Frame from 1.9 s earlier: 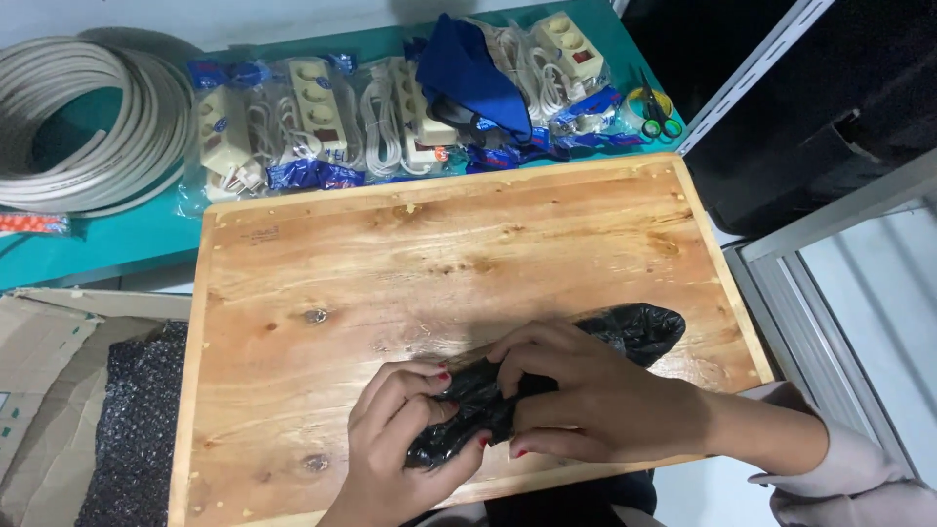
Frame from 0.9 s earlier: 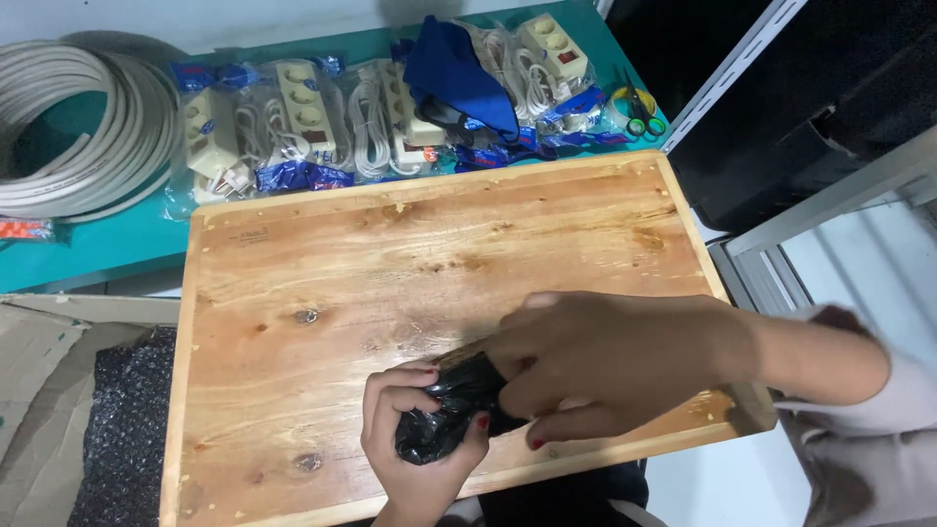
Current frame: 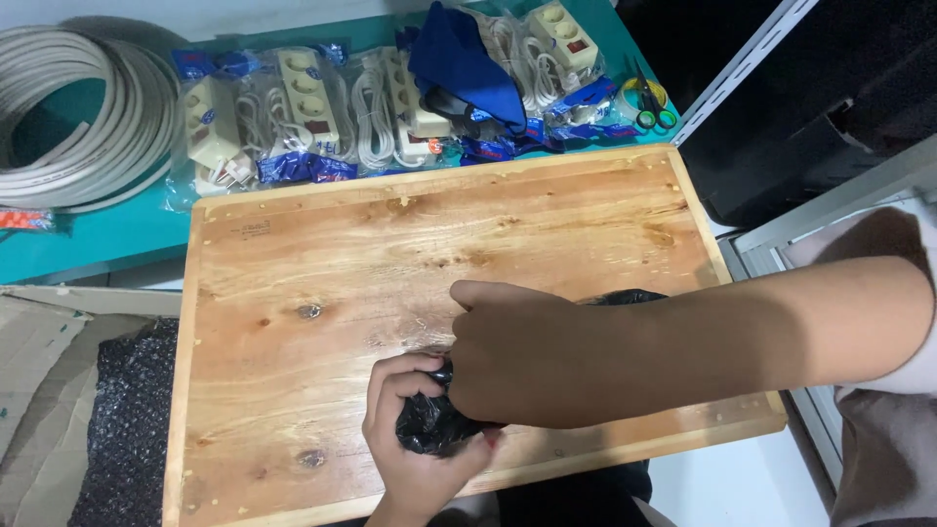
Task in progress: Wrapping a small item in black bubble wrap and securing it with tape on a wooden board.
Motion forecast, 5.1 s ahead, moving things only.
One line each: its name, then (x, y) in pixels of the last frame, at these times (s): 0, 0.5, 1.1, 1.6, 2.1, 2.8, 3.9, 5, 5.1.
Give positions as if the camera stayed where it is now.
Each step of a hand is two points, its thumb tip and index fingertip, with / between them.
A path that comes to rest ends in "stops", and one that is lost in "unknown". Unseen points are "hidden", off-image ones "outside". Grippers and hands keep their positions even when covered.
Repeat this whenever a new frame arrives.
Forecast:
black bubble-wrapped package: (527, 373) (535, 379) (547, 389) (549, 393) (548, 396) (532, 401) (488, 282) (500, 304) (499, 309)
left hand: (496, 420)/(444, 393) (504, 418)/(448, 395) (506, 433)/(468, 405) (510, 444)/(474, 413) (510, 446)/(474, 413) (493, 483)/(426, 375) (384, 247)/(385, 213) (418, 369)/(430, 271) (431, 390)/(435, 260)
right hand: (504, 371)/(539, 400) (505, 373)/(525, 390) (504, 360)/(512, 375) (489, 366)/(483, 377) (481, 375)/(471, 347) (510, 355)/(492, 307) (578, 238)/(561, 203) (592, 311)/(586, 274) (588, 318)/(579, 267)

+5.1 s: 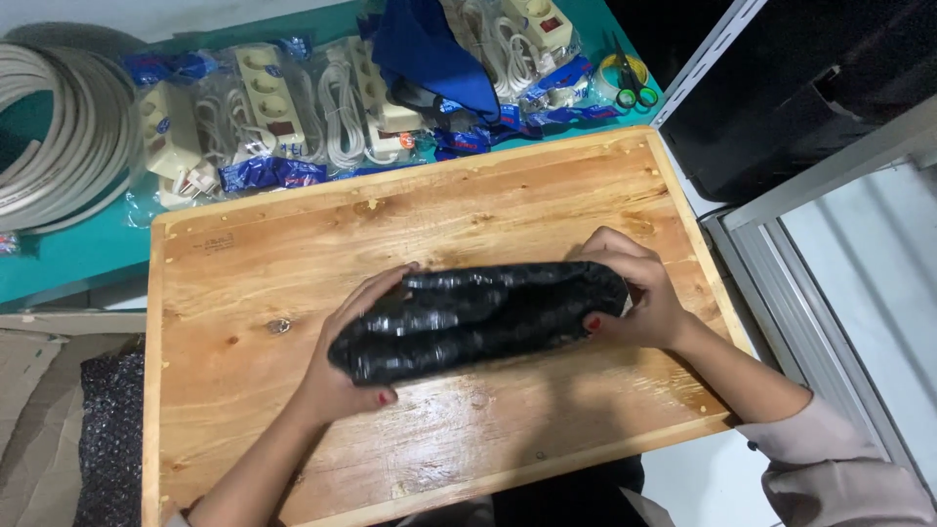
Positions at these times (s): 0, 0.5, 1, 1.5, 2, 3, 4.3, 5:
black bubble-wrapped package: (477, 321) (480, 321) (480, 316) (477, 317) (475, 315) (484, 342) (450, 360) (442, 304)
left hand: (407, 413)/(409, 271) (404, 349)/(404, 254) (406, 311)/(429, 277) (397, 303)/(429, 282) (428, 355)/(423, 282) (429, 359)/(430, 330) (429, 402)/(408, 362) (468, 373)/(463, 404)
right hand: (570, 326)/(560, 271) (487, 326)/(477, 244) (463, 279)/(460, 292) (440, 360)/(430, 288) (439, 358)/(430, 290) outside (235, 241)/(272, 262) (503, 355)/(503, 387)

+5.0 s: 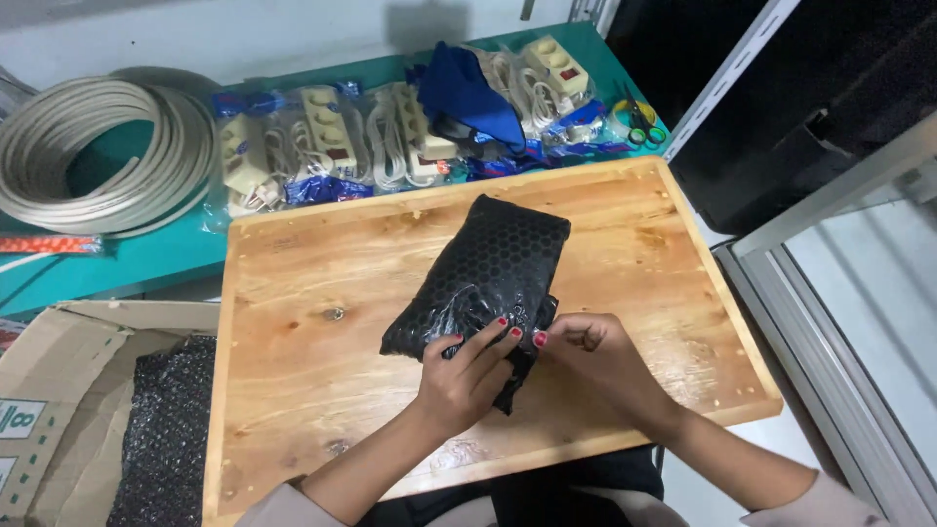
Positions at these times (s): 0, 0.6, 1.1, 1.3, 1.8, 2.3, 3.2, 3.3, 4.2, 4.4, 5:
black bubble-wrapped package: (483, 293) (487, 294) (487, 293) (489, 292) (489, 293) (478, 292) (436, 250) (434, 248) (410, 228) stops
strip of clear tape: (527, 334) (526, 337) (520, 338) (520, 339) (513, 341) (514, 341) (426, 294) (425, 292) (371, 272) stops
left hand: (505, 352)/(500, 380) (515, 361)/(508, 381) (509, 356)/(522, 364) (513, 354)/(532, 364) (515, 345)/(522, 351) (510, 356)/(500, 338) (426, 299)/(408, 285) (423, 298)/(408, 285) (368, 276)/(362, 258) (369, 275)/(363, 258) (395, 282)/(359, 256)
right hand: (536, 334)/(536, 362) (532, 339)/(544, 370) (528, 339)/(549, 372) (529, 339)/(549, 371) (523, 344)/(550, 375) (524, 354)/(517, 360) (438, 299)/(434, 301) (434, 301)/(431, 300) (381, 277)/(383, 269) stops

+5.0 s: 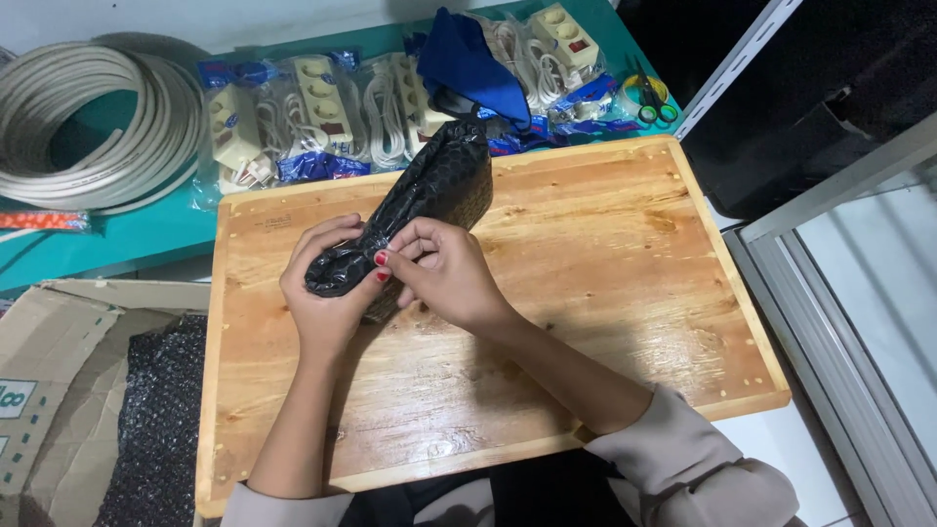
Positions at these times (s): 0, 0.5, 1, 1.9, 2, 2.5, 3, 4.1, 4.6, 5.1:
black bubble-wrapped package: (413, 212) (413, 215) (406, 212) (396, 232) (402, 243) (415, 244) (399, 246) (426, 256) (423, 318) (436, 316)
strip of clear tape: hidden hidden hidden hidden hidden hidden hidden outside (531, 290) (506, 316)
left hand: (399, 266)/(361, 238) (396, 270)/(360, 232) (388, 265)/(355, 226) (372, 308)/(366, 246) (371, 317)/(372, 246) (410, 228)/(373, 164) (455, 226)/(450, 218) (456, 255)/(433, 235) (487, 337)/(465, 261) (532, 380)/(492, 274)
right hand: (385, 260)/(388, 257) (388, 258)/(420, 228) (396, 272)/(432, 237) (414, 280)/(381, 166) (442, 271)/(426, 160) (465, 224)/(454, 196) (459, 170)/(441, 162) outside (519, 292)/(538, 310) (511, 319)/(516, 344)

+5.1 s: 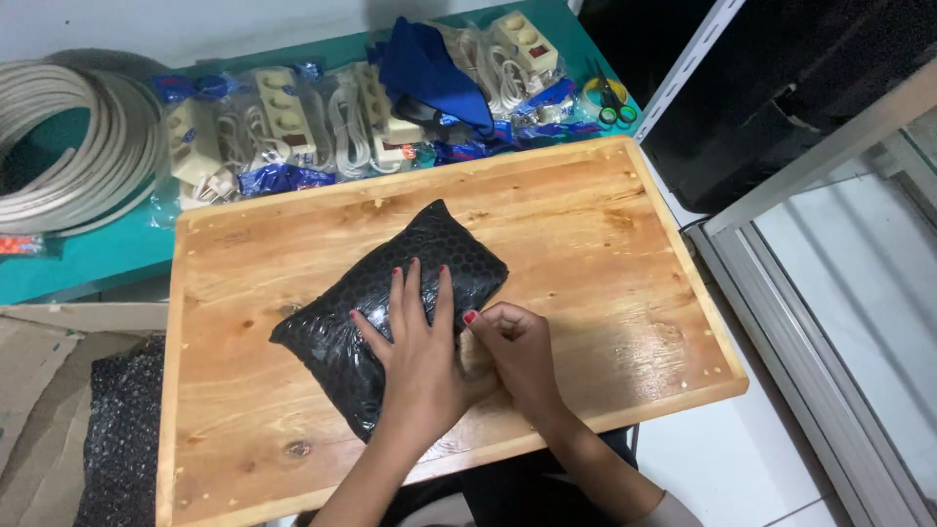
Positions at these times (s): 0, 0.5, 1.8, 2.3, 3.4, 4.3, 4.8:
black bubble-wrapped package: (392, 315) (395, 307) (394, 307) (391, 309) (385, 300) (345, 296) (341, 290)
strip of clear tape: (463, 312) (465, 309) (473, 305) (465, 307) (458, 292) (415, 288) (408, 297)
left hand: (493, 374)/(445, 270) (399, 412)/(333, 303) (456, 371)/(475, 301) (465, 357)/(460, 285) (446, 324)/(431, 250) (401, 320)/(394, 267) (379, 327)/(387, 261)
right hand: (468, 314)/(473, 338) (471, 309)/(472, 329) (470, 303)/(472, 325) (470, 307)/(469, 327) (474, 307)/(461, 302) (424, 303)/(422, 295) (445, 317)/(427, 301)

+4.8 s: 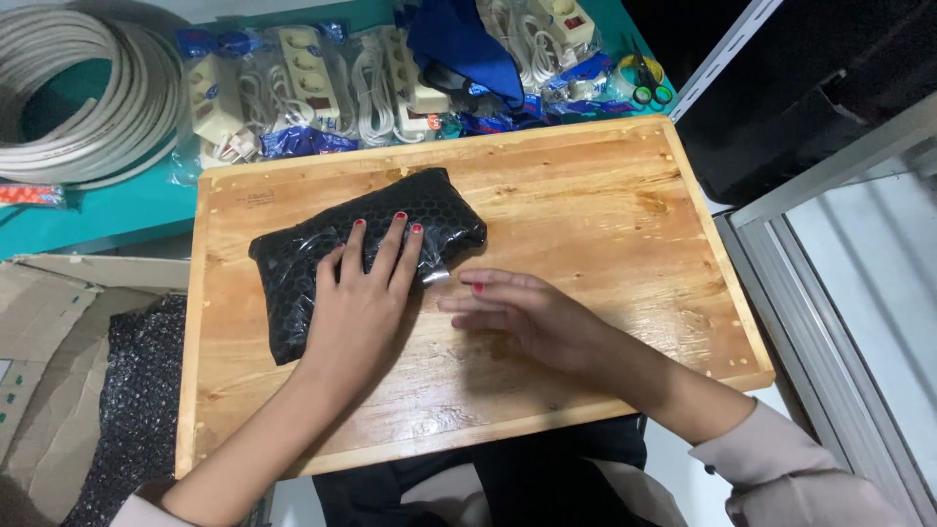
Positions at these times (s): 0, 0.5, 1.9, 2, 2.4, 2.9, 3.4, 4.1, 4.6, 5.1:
black bubble-wrapped package: (366, 261) (357, 248) (333, 195) (333, 195) (332, 195) (329, 195) (332, 195) (327, 200) (337, 184) (330, 190)
strip of clear tape: (433, 272) (398, 240) (374, 166) (374, 167) (371, 165) (373, 168) (382, 167) (373, 168) (382, 147) (378, 153)
left hand: (402, 301)/(414, 234) (385, 259)/(403, 198) (381, 182)/(389, 153) (381, 184)/(391, 153) (378, 180)/(392, 147) (374, 182)/(395, 150) (373, 177)/(395, 165) (366, 175)/(396, 159) (353, 140)/(389, 135) (368, 162)/(396, 122)
right hand: (475, 294)/(453, 278) (399, 245)/(394, 226) (380, 162)/(378, 160) (381, 165)/(376, 163) (381, 172)/(376, 170) (391, 188)/(379, 186) (391, 160)/(379, 158) (388, 186)/(378, 190) (389, 271)/(394, 267) (395, 217)/(381, 179)

